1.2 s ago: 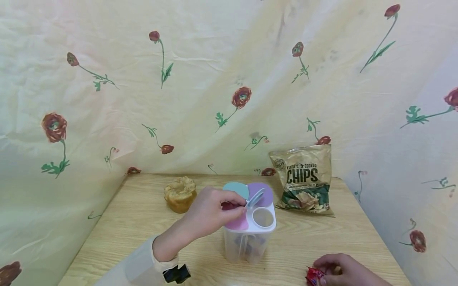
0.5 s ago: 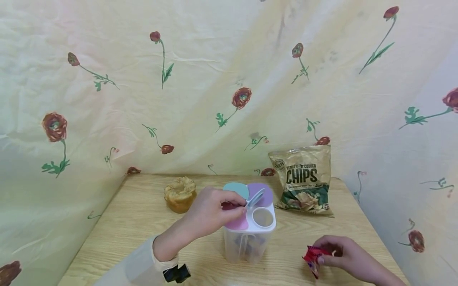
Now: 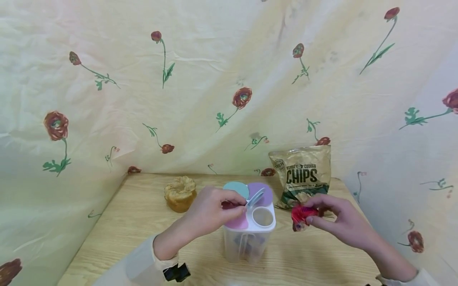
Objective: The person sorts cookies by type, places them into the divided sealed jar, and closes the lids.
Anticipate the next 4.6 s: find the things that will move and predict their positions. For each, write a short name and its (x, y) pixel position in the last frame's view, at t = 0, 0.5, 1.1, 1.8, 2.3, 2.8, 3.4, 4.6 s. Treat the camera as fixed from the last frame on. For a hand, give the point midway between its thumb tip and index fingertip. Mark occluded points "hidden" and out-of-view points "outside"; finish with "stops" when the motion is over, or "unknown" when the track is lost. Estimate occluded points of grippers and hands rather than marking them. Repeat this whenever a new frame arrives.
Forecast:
red wrapped cookie packet: (303, 217) (280, 201) (268, 207) (261, 214) (258, 220) (262, 224) hidden hidden
light blue jar flip lid: (255, 198) (255, 198) (256, 198) (256, 198) (256, 197) (256, 198) (258, 200) (261, 218)
left hand: (253, 208) (253, 208) (253, 208) (253, 209) (253, 208) (254, 208) (255, 208) (236, 198)
right hand: (314, 214) (294, 201) (280, 207) (271, 221) (265, 222) (273, 212) (275, 195) (279, 220)

